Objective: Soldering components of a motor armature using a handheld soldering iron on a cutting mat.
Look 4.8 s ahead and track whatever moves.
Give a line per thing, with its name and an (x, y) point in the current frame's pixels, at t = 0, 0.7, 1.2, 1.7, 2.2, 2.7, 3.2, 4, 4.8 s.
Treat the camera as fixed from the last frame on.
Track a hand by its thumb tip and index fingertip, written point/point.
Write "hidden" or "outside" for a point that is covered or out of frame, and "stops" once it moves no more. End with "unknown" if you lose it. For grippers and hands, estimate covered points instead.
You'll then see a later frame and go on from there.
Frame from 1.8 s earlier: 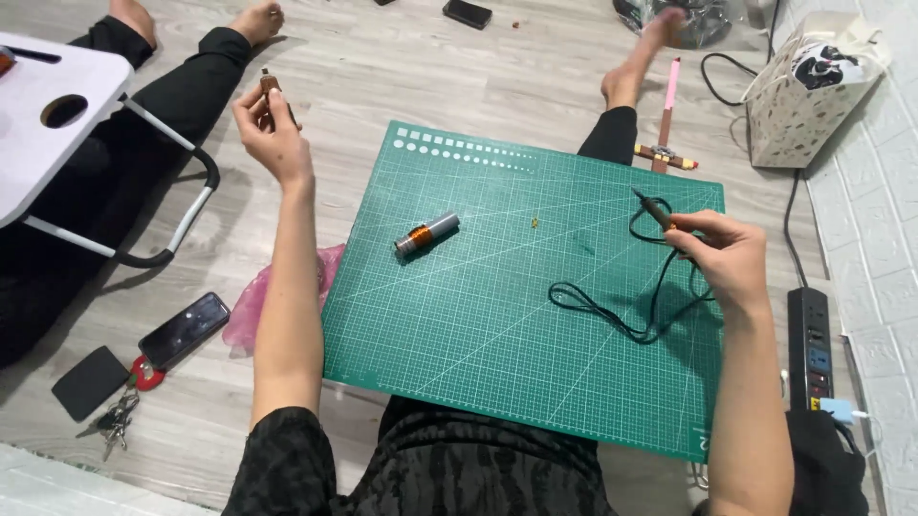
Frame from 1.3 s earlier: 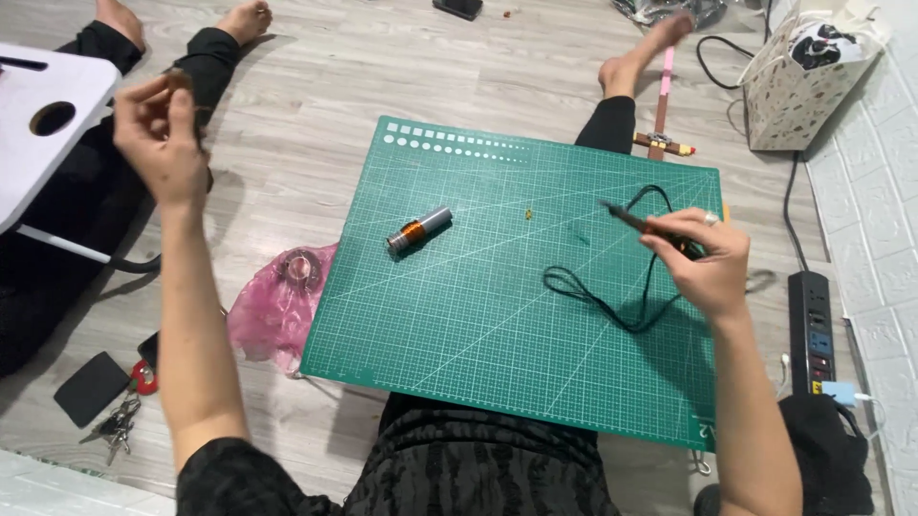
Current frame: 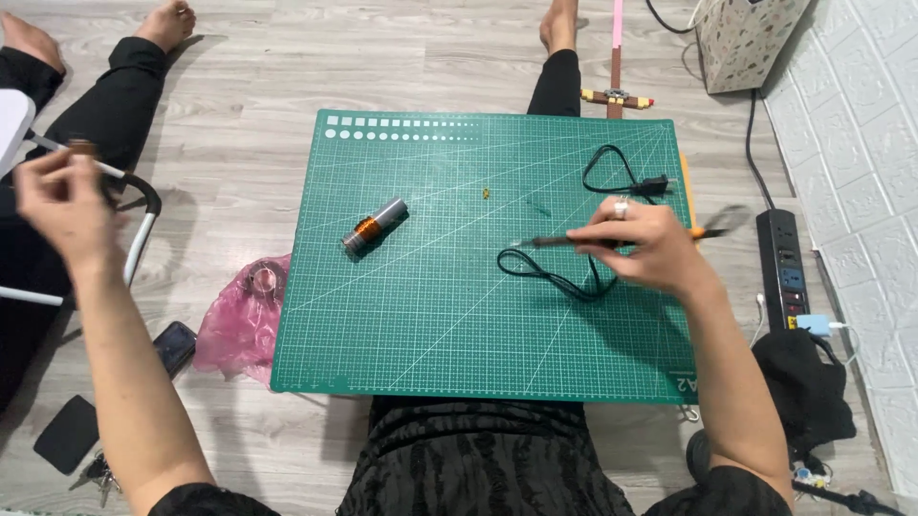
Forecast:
black and orange soldering iron: (620, 239) (606, 220) (623, 214) (609, 208) (628, 228) (617, 220) stops
copper-wound motor armature: (90, 175) (40, 155) (78, 159) (115, 147) (457, 237) (449, 233) (474, 273) stops
left hand: (82, 161)/(70, 156) (13, 125)/(44, 129) (66, 146)/(54, 134) (130, 161)/(132, 150) (470, 216)/(470, 203) (468, 228)/(467, 209) (485, 289)/(496, 244) stops
right hand: (586, 254)/(571, 237) (583, 218)/(580, 199) (599, 218)/(592, 200) (560, 230)/(553, 205) (535, 237)/(531, 209) (508, 244)/(492, 242) (507, 245)/(504, 240) (503, 245)/(505, 246) (505, 253)/(514, 256)

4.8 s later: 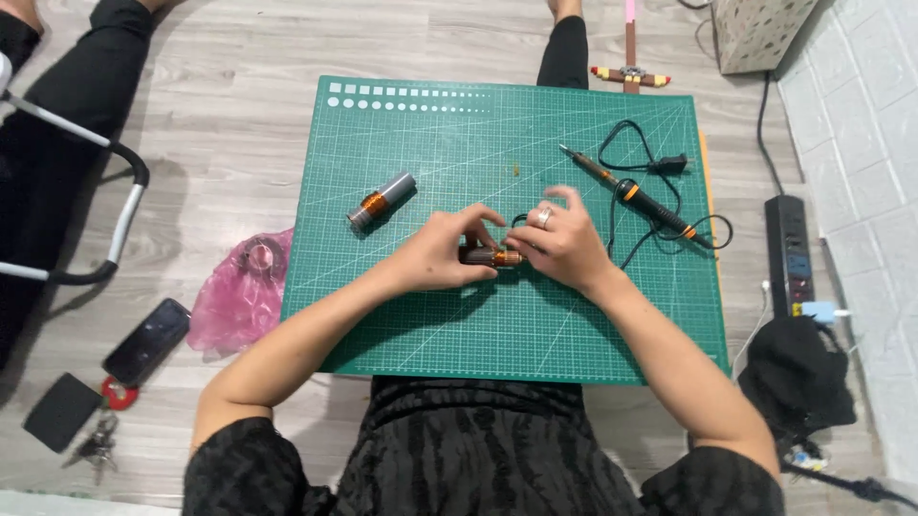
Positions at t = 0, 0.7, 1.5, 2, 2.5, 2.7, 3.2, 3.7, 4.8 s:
black and orange soldering iron: (637, 196) (637, 196) (637, 196) (637, 196) (637, 196) (637, 196) (608, 214) (581, 220) (560, 227)
copper-wound motor armature: (480, 257) (476, 251) (467, 231) (474, 261) (460, 220) (477, 255) (460, 222) (468, 242) (487, 281)
left hand: (491, 274)/(502, 226) (495, 272)/(499, 252) (491, 240)/(491, 217) (490, 276)/(503, 233) (487, 229)/(492, 202) (491, 276)/(507, 226) (489, 230)/(489, 204) (480, 254)/(486, 235) (499, 298)/(511, 279)
right hand: (509, 232)/(518, 235) (506, 228)/(501, 223) (519, 244)/(503, 247) (514, 231)/(506, 217) (512, 234)/(498, 232) (517, 226)/(505, 225) (504, 234)/(504, 242) (501, 239)/(503, 240) (501, 232)/(517, 221)

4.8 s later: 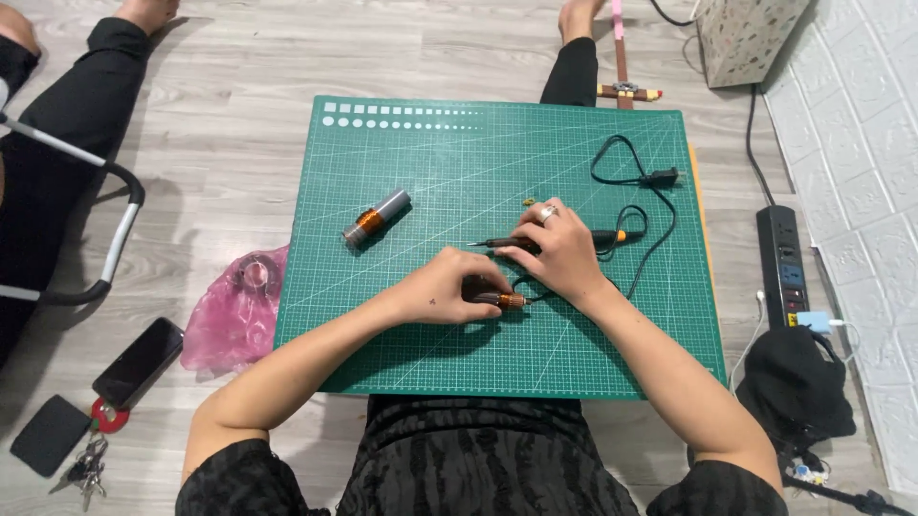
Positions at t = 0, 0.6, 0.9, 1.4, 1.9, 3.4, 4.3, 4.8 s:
black and orange soldering iron: (556, 242) (565, 246) (553, 246) (530, 238) (555, 215) (569, 218) (565, 245) (568, 235)
copper-wound motor armature: (485, 297) (481, 283) (466, 256) (440, 204) (424, 184) (366, 147) (327, 138) (325, 138)
left hand: (497, 314)/(508, 295) (494, 297)/(500, 256) (483, 267)/(485, 242) (456, 202)/(463, 201) (436, 183)/(443, 184) (371, 149)/(378, 147) (330, 135)/(339, 134) (329, 137)/(333, 137)
right hand: (499, 247)/(515, 236) (513, 238)/(516, 233) (515, 234)/(514, 234) (505, 246)/(494, 239) (539, 212)/(536, 199) (549, 204)/(538, 188) (528, 235)/(515, 226) (538, 226)/(532, 221)

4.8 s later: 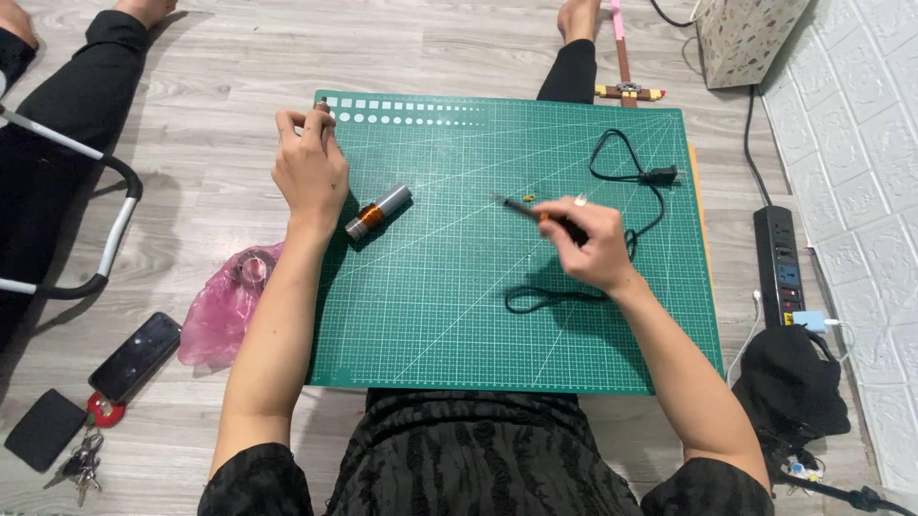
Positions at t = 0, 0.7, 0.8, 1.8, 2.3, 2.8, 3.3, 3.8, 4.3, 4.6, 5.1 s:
black and orange soldering iron: (567, 228) (607, 194) (614, 192) (567, 212) (559, 218) (553, 224) (552, 222) (555, 225) (548, 237) (533, 259) (571, 248)
copper-wound motor armature: (321, 129) (364, 133) (415, 167) (457, 212) (459, 208) (456, 218) (459, 232) (462, 234) (462, 244) stops
left hand: (325, 128)/(329, 128) (367, 135)/(379, 136) (429, 172)/(442, 178) (478, 231)/(480, 222) (474, 223)/(475, 221) (484, 226)/(484, 229) (484, 234)/(492, 231) (489, 236)/(494, 237) (502, 241)/(508, 238) (503, 246)/(518, 225) (502, 244)/(493, 248)
right hand: (537, 219)/(530, 214) (592, 176)/(585, 165) (599, 171)/(594, 158) (546, 199)/(542, 183) (537, 204)/(534, 189) (531, 211)/(526, 198) (531, 210)/(526, 197) (532, 213)/(527, 201) (522, 234)/(522, 213) (508, 264)/(511, 254) (534, 260)/(540, 254)

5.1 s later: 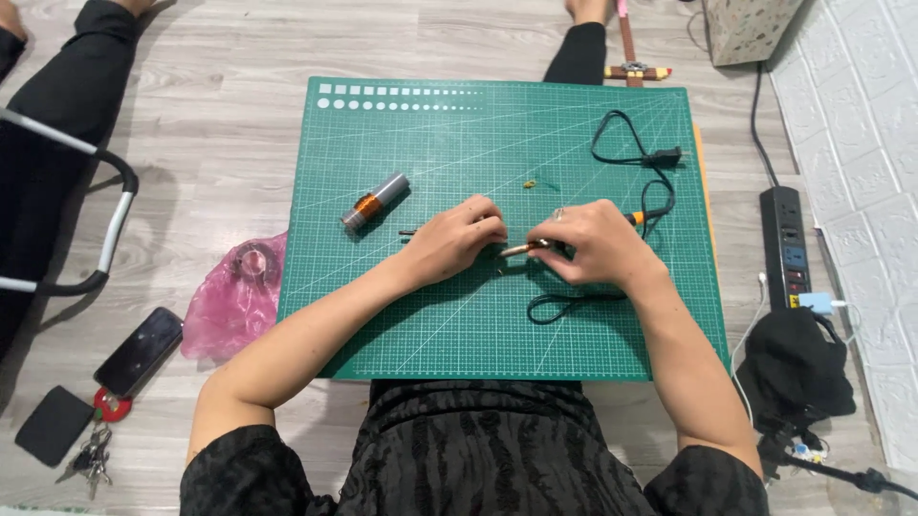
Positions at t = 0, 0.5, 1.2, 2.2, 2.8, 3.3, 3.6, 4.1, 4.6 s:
black and orange soldering iron: (571, 236) (592, 212) (584, 206) (638, 206) (653, 174) (655, 212) (651, 203) (674, 174) (667, 201)
left hand: (501, 234)/(492, 237) (497, 223)/(492, 225) (492, 215)/(497, 216) (483, 207)/(487, 195) (475, 211)/(480, 201) (464, 205)/(471, 192) (464, 203)/(469, 193) (458, 206)/(465, 195) (459, 195)/(463, 191)
right hand: (534, 249)/(539, 242) (546, 217)/(558, 210) (555, 204)/(555, 193) (606, 229)/(603, 202) (631, 179)/(631, 155) (634, 235)/(619, 217) (629, 214)/(622, 199) (657, 173)/(658, 150) (629, 212)/(632, 186)

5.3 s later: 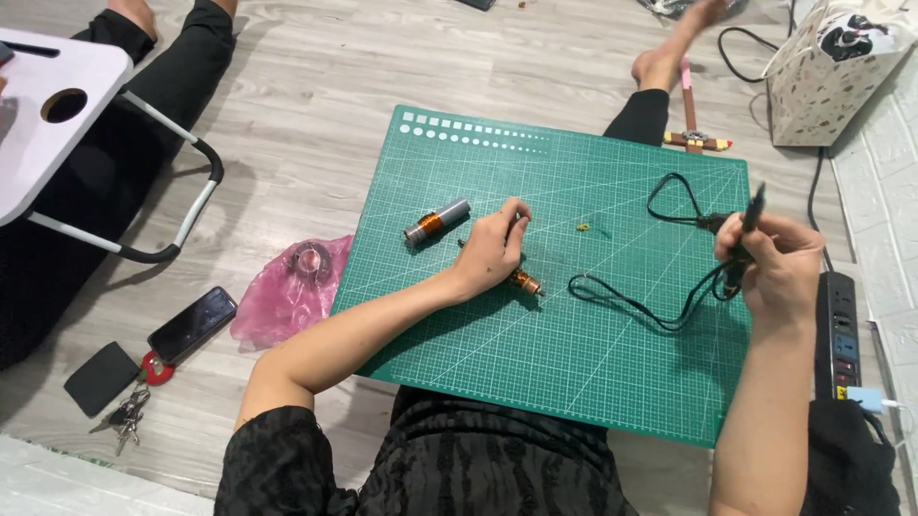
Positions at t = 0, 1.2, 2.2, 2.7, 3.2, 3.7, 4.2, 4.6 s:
black and orange soldering iron: (742, 247) (610, 269) (639, 274) (645, 255) (663, 249) (665, 267) (688, 243) (680, 268)
left hand: (524, 223)/(528, 221) (570, 281)/(563, 262) (558, 259)/(557, 263) (550, 240)/(545, 244) (547, 238)/(545, 242) (540, 230)/(541, 236) (536, 227)/(537, 235) (540, 233)/(531, 243)
right hand: (750, 232)/(742, 223) (576, 265)/(583, 253) (596, 274)/(596, 271) (614, 252)/(615, 242) (627, 239)/(631, 233) (625, 267)/(634, 263) (662, 238)/(668, 226) (622, 262)/(651, 268)

